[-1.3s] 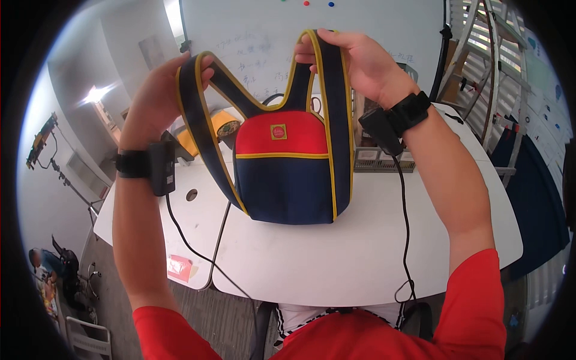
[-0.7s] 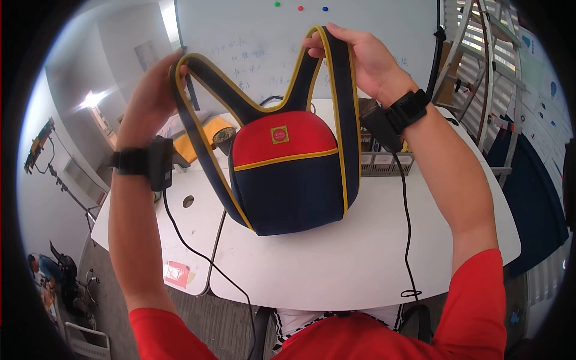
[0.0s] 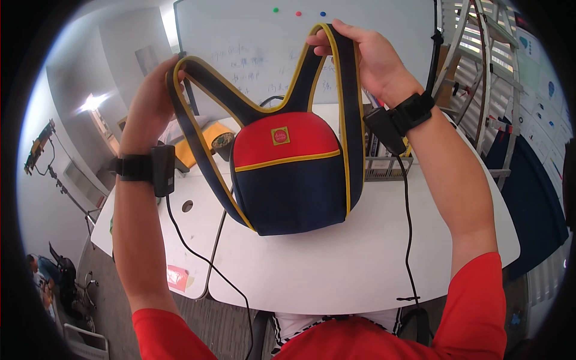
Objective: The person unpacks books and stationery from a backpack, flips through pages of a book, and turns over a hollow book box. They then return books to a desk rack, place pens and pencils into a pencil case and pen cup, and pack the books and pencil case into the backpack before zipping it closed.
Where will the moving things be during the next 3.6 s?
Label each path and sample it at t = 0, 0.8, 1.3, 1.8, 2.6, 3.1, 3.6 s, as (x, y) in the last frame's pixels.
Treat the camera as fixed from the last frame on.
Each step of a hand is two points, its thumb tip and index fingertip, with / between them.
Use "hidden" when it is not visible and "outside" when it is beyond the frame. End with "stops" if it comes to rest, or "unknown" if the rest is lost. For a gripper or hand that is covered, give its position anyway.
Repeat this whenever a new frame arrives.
red and navy backpack with yellow trim: (289, 174) (302, 179) (307, 183) (285, 201) (287, 215) (281, 200) (307, 198)
left hand: (176, 57)/(181, 65) (274, 146)/(270, 111) (272, 132)/(282, 127) (248, 126)/(261, 124) (266, 274)/(225, 226) (255, 234)/(250, 218) (268, 193)/(262, 192)
right hand: (335, 24)/(314, 39) (314, 92)/(305, 99) (363, 168)/(356, 153) (313, 232)/(318, 222) (329, 222)/(340, 202) (321, 190)/(332, 187) (345, 190)/(354, 179)

